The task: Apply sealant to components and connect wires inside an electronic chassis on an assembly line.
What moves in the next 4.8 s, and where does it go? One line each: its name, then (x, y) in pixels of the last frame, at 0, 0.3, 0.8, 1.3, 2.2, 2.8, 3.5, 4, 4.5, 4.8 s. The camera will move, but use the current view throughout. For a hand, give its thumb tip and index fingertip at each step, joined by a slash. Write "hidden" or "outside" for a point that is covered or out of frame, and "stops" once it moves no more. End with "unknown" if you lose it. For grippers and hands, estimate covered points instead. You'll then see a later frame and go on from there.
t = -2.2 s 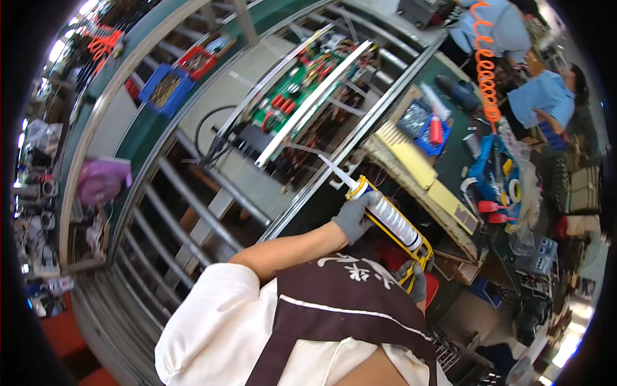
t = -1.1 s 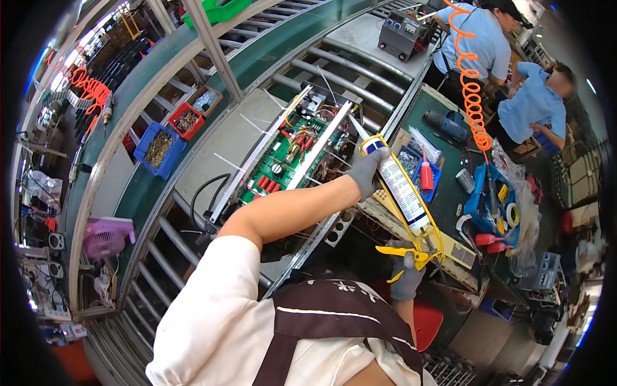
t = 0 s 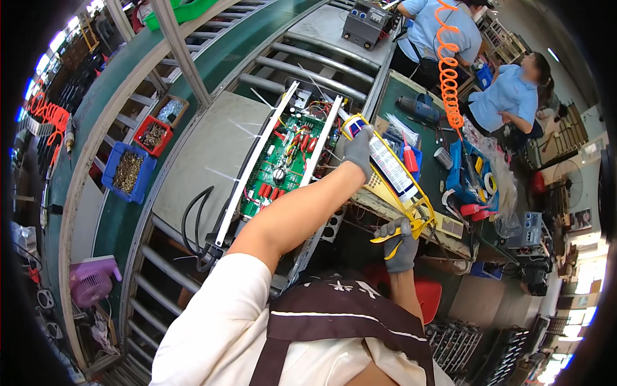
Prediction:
yellow caulking gun with sealant tube: (394, 175) (390, 175) (388, 184) (384, 184) (385, 184) (392, 180) (392, 183) (384, 183) (378, 181) (370, 177)
left hand: (369, 125)/(371, 133) (364, 127)/(366, 133) (371, 132)/(370, 140) (374, 137)/(364, 143) (376, 138)/(366, 143) (381, 137)/(378, 141) (381, 133)/(383, 138) (372, 122)/(377, 136) (363, 115)/(374, 137) (353, 113)/(368, 137)
right hand: (407, 222)/(400, 228) (401, 221)/(395, 228) (394, 229)/(387, 236) (391, 229)/(381, 237) (389, 234)/(384, 226) (396, 234)/(393, 226) (397, 232)/(388, 241) (374, 237)/(371, 241) (364, 240)/(369, 238) (360, 241)/(365, 241)

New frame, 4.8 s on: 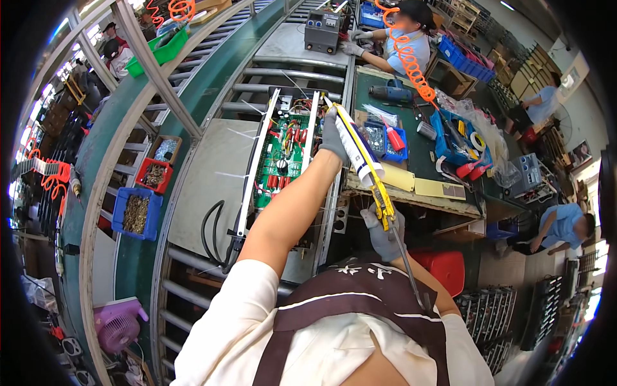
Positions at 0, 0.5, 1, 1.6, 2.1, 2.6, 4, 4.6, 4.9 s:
yellow caulking gun with sealant tube: (361, 156) (347, 149) (412, 189) (436, 218) (490, 192) (493, 130) (478, 138) stops
coiled black power cord: (212, 234) (212, 234) (212, 234) (212, 234) (212, 234) (212, 234) (212, 234) (212, 234) (211, 249)
left hand: (331, 106)/(349, 123) (323, 104)/(340, 115) (369, 128)/(384, 141) (384, 163)/(395, 169) (389, 195)/(391, 185) (316, 152)/(312, 151) (255, 239)/(245, 235) (269, 300)/(264, 303) (219, 266)/(207, 266)
right hand: (366, 213)/(371, 212) (355, 210)/(374, 193) (429, 234)/(436, 218) (457, 256)/(439, 255) (484, 231)/(473, 228) (514, 164)/(507, 165) (469, 202)/(473, 197) (461, 178)/(464, 183) (459, 192)/(460, 200)

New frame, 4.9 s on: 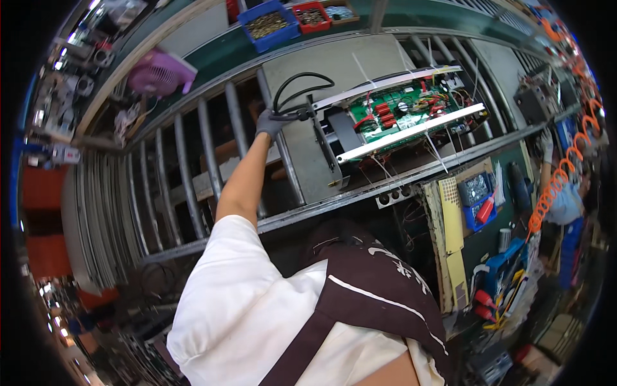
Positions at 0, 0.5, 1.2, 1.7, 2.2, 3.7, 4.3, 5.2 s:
coiled black power cord: (297, 96) (290, 64) (280, 101) stops
small dark wire cutters: hidden hidden (417, 233) (391, 172) (381, 162) (377, 159) (384, 175) (378, 166)
left hand: (285, 116)/(277, 106) (276, 39)/(279, 34) (334, 212)/(333, 209) (362, 171)/(367, 175) (356, 173)/(360, 177) (355, 175)/(358, 179) (359, 184)/(364, 187) (383, 170)/(389, 183)
right hand: (461, 304)/(454, 309) (426, 304)/(424, 302) (412, 248)/(413, 234) (402, 179)/(401, 166) (391, 170)/(388, 163) (386, 169)/(380, 160) (392, 181)/(390, 167) (379, 180)/(388, 165)

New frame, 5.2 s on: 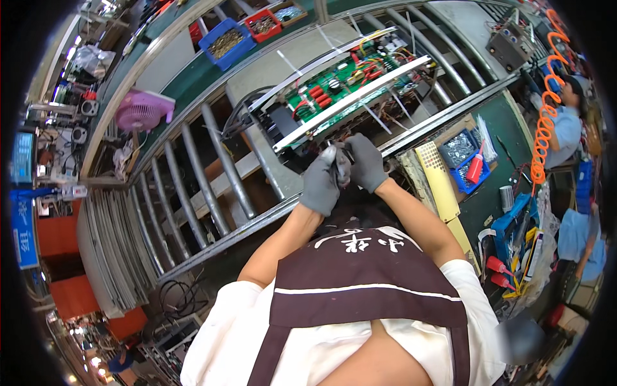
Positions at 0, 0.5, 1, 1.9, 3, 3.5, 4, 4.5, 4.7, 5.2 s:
small dark wire cutters: (340, 146) (376, 116) (391, 124) (394, 109) (431, 66) (432, 67) (434, 113) (415, 103) (414, 101) (416, 115)
bunch of white zip tie offcuts: hidden (375, 118) (377, 135) (385, 110) (409, 30) (402, 23) (411, 126) stops
left hand: (332, 146)/(340, 157) (367, 107)/(380, 114) (376, 123)/(385, 125) (386, 105)/(390, 107) (419, 39)/(415, 44) (411, 32)/(412, 39) (407, 106)/(414, 111) (402, 105)/(408, 111) stops
right hand: (345, 159)/(349, 142) (365, 133)/(377, 117) (385, 141)/(397, 128) (387, 126)/(405, 106) (440, 86)/(444, 76) (438, 84)/(440, 74) (442, 127)/(446, 116) (429, 104)/(427, 96) (430, 102)/(427, 94) (426, 100)/(423, 95)

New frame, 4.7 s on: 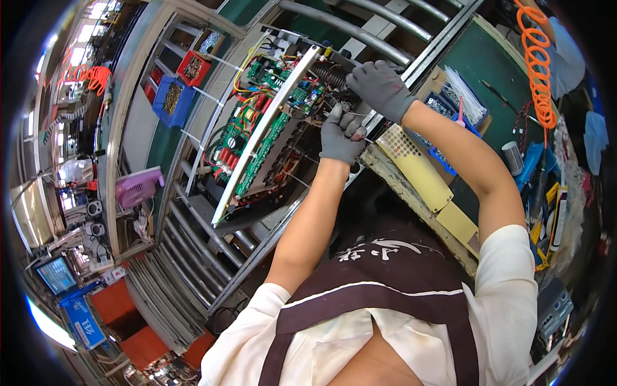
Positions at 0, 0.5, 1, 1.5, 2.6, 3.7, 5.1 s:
small dark wire cutters: (341, 95) (355, 106) (367, 115) (351, 114) (341, 115) (344, 125) (318, 156)
bunch of white zip tie offcuts: (354, 118) (351, 121) (364, 170) (360, 134) (343, 143) (361, 147) (332, 193)
left hand: (335, 103)/(341, 110) (336, 107)/(340, 113) (345, 150)/(357, 155) (346, 124)/(354, 121) (334, 128)/(339, 138) (345, 139)/(348, 143) (312, 182)/(321, 176)
right hand: (363, 86)/(355, 77) (356, 86)/(350, 81) (381, 109)/(378, 107) (364, 111)/(360, 108) (352, 109)/(347, 107) (354, 120)/(352, 119) (325, 151)/(320, 146)

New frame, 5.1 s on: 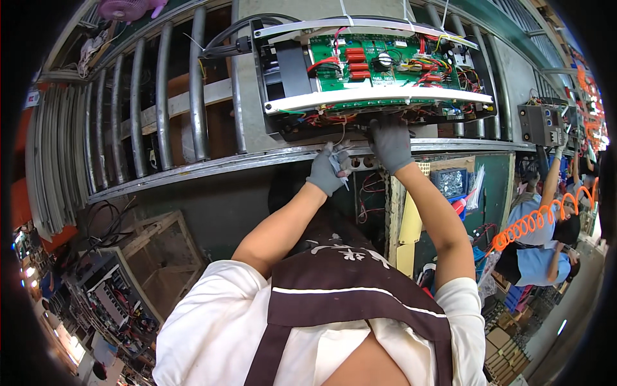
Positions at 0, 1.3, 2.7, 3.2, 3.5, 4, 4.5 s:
electronic chassis with green circuit board: (376, 82) (376, 82) (376, 82) (372, 79) (377, 74) (366, 76) (392, 71)
coiled black power cord: (236, 35) (236, 35) (236, 35) (236, 35) (236, 35) (245, 32) (270, 0)
small dark wire cutters: (364, 130) hidden (400, 303) hidden hidden hidden hidden
left hand: (328, 143)/(343, 145) (139, 132)/(148, 139) (198, 52)/(199, 45) (255, 82)/(258, 64) (272, 92)/(278, 94) (292, 102)/(292, 101) (300, 22)/(298, 20)
right hand: (375, 133)/(376, 126) (383, 234)/(392, 225) (394, 308)/(406, 306) (420, 242)/(424, 239) (482, 145)/(482, 138) (468, 34)/(456, 31) (490, 67)/(485, 65)

